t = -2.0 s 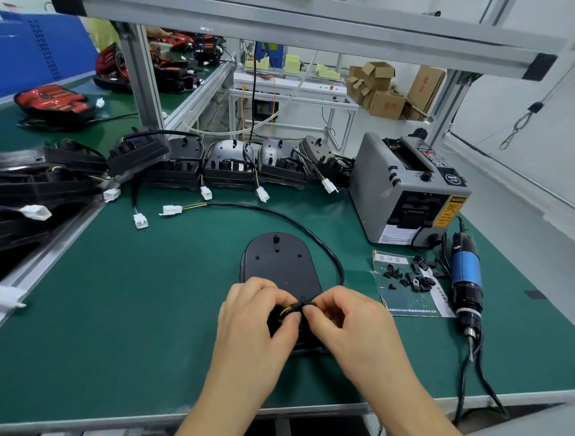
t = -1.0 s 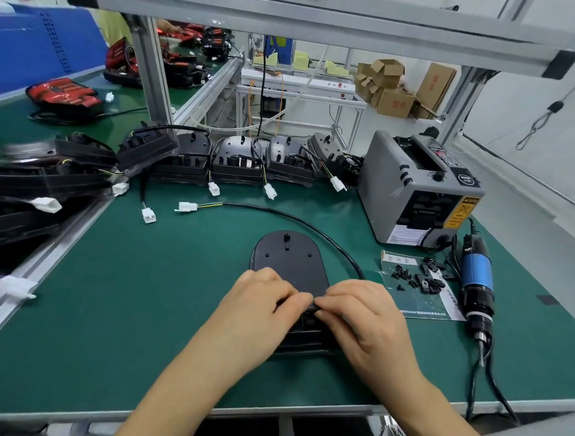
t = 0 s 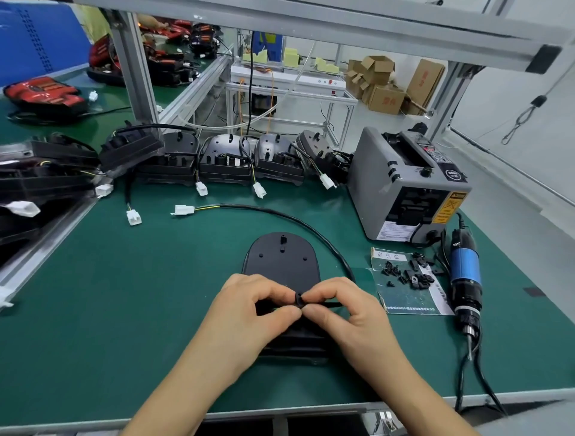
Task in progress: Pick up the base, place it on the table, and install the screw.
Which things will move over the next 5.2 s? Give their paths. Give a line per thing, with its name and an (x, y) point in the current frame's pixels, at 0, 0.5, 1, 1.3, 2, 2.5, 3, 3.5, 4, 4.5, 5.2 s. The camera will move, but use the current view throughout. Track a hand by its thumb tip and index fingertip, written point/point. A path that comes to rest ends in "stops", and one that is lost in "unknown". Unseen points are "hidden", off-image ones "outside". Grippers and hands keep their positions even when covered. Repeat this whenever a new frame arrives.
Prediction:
black plastic base with cable and white connector: (285, 283) (279, 271) (280, 276) stops
small black cable clip: (299, 300) (295, 275) (298, 279) (298, 279) (297, 279) (297, 283) (293, 295) (294, 298) (294, 301) (292, 301) hidden
small black screw: hidden hidden hidden (385, 283) (297, 273) (297, 277) (302, 285) (298, 293) (296, 295) (293, 296) hidden
left hand: (301, 310)/(302, 307) (296, 282)/(298, 280) (297, 284)/(298, 288) (296, 285)/(298, 287) (296, 285)/(296, 285) (294, 287)/(297, 286) (283, 306)/(291, 291) (282, 302)/(291, 304) (282, 305)/(290, 292) (287, 308)/(291, 295) (302, 303)/(293, 291)
right hand: (304, 307)/(304, 305) (298, 282)/(295, 276) (390, 271)/(392, 271) (384, 274)/(388, 278) (299, 273)/(297, 272) (292, 273)/(299, 273) (299, 284)/(304, 286) (293, 293)/(299, 294) (290, 293)/(296, 293) (282, 293)/(292, 286) (285, 291)/(291, 284)

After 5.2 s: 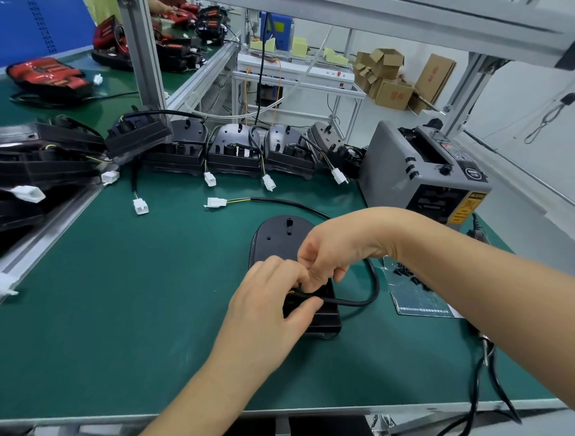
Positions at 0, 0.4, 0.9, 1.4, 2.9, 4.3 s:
blue and black electric screwdriver: (478, 239) (478, 239) (478, 239) (478, 239) (478, 239) (517, 253)
left hand: (317, 301)/(308, 289) (313, 302)/(305, 296) (301, 300)/(292, 307) (302, 299)/(298, 306) (291, 301)/(293, 309) (289, 302)/(295, 310)
right hand: (298, 288)/(305, 281) (301, 289)/(307, 283) (299, 289)/(303, 284) (298, 289)/(306, 285) (386, 247)/(399, 258) (501, 198)/(489, 214)

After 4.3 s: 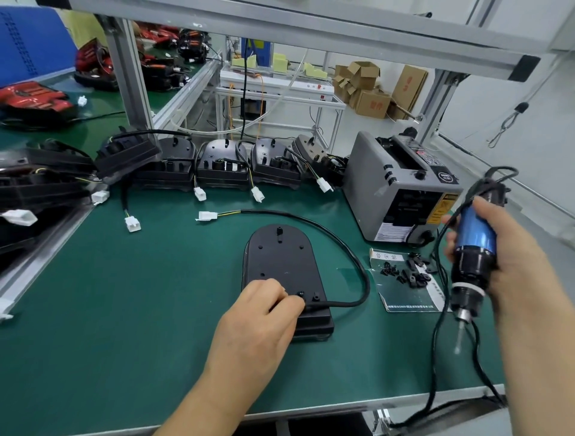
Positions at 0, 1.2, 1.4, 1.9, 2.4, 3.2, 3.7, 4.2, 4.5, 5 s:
blue and black electric screwdriver: (475, 245) (336, 175) (332, 176) (324, 176) (318, 180) (459, 207) (468, 278) stops
right hand: (467, 198)/(460, 213) (333, 137)/(342, 136) (328, 137)/(336, 134) (315, 139)/(323, 133) (308, 145)/(318, 139) (454, 161)/(445, 170) (449, 252)/(463, 269) (442, 253)/(476, 269) (446, 258)/(477, 275) unknown

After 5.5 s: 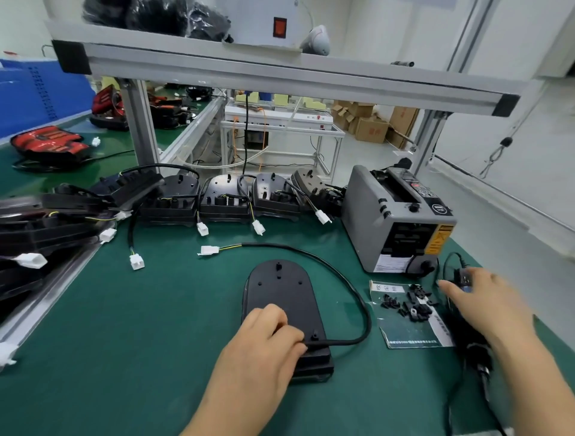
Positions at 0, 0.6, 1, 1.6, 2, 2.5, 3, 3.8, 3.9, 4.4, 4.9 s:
small piece of clear tape: hidden hidden hidden hidden (414, 236) (415, 244) (284, 284) (254, 308) stops
left hand: (305, 349)/(301, 346) (305, 344)/(303, 339) (305, 344)/(304, 337) (305, 344)/(304, 339) (305, 345)/(304, 340) (305, 346)/(304, 341) (239, 302)/(248, 286) (251, 322)/(249, 287) stops
right hand: (439, 279)/(467, 272) (381, 285)/(380, 293) (420, 241)/(419, 249) (414, 235)/(419, 243) (416, 238)/(419, 244) (419, 244)/(420, 250) (286, 283)/(295, 289) (262, 304)/(269, 313) stops

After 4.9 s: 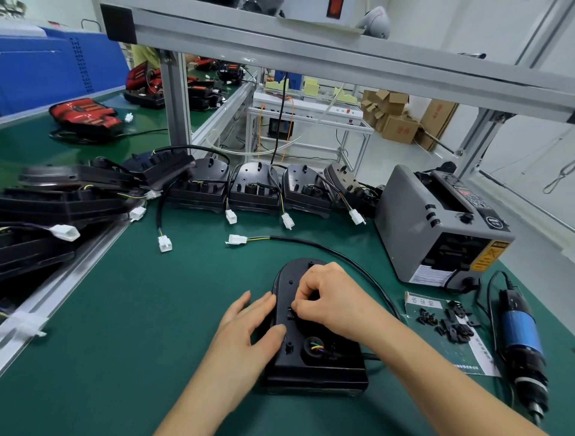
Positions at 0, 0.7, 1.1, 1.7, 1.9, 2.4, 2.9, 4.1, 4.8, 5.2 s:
black plastic base with cable and white connector: (314, 325) (314, 325) (314, 325) (314, 325) (314, 325) (314, 325) (331, 319) (216, 241) outside outside
left hand: (282, 321)/(281, 284) (260, 343)/(289, 327) (247, 345)/(287, 311) (244, 269)/(253, 230) (237, 241)/(227, 212) (251, 298)/(246, 314) (308, 332)/(277, 293) (216, 281)/(185, 239) outside outside
right hand: (293, 304)/(300, 316) (309, 291)/(299, 293) (334, 287)/(316, 280) (366, 249)/(366, 249) (354, 238)/(353, 239) (340, 291)/(353, 275) (336, 286)/(340, 275) (299, 242)/(293, 226) (295, 281)/(290, 270) (295, 286)/(291, 275)

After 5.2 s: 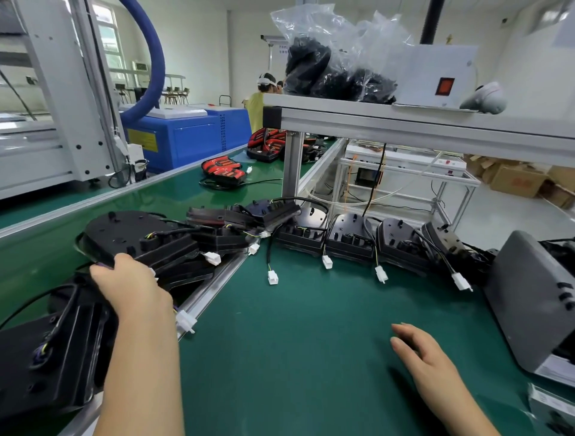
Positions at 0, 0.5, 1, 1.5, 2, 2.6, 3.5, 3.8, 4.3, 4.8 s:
black plastic base with cable and white connector: (137, 241) (127, 246) (119, 269) (119, 269) hidden hidden hidden hidden hidden hidden
black plastic base with cable and white connector: (273, 212) (273, 212) (273, 212) (273, 211) (267, 211) (311, 194) (407, 343) (407, 374) stops
left hand: (122, 262)/(123, 256) (121, 272)/(75, 277) (168, 224)/(144, 199) (308, 221)/(293, 205) (288, 220)/(279, 197) (328, 199)/(317, 177) outside/(429, 321) outside/(421, 342) (392, 408)/(402, 382) (435, 418)/(435, 404)
right hand: (389, 342)/(386, 329) (390, 345)/(386, 331) (392, 347)/(388, 333) (412, 350)/(415, 323) (432, 330)/(425, 359) (403, 364)/(413, 334) (477, 377)/(464, 360) (482, 400)/(471, 388) (446, 420)/(444, 400) (445, 413)/(431, 402)

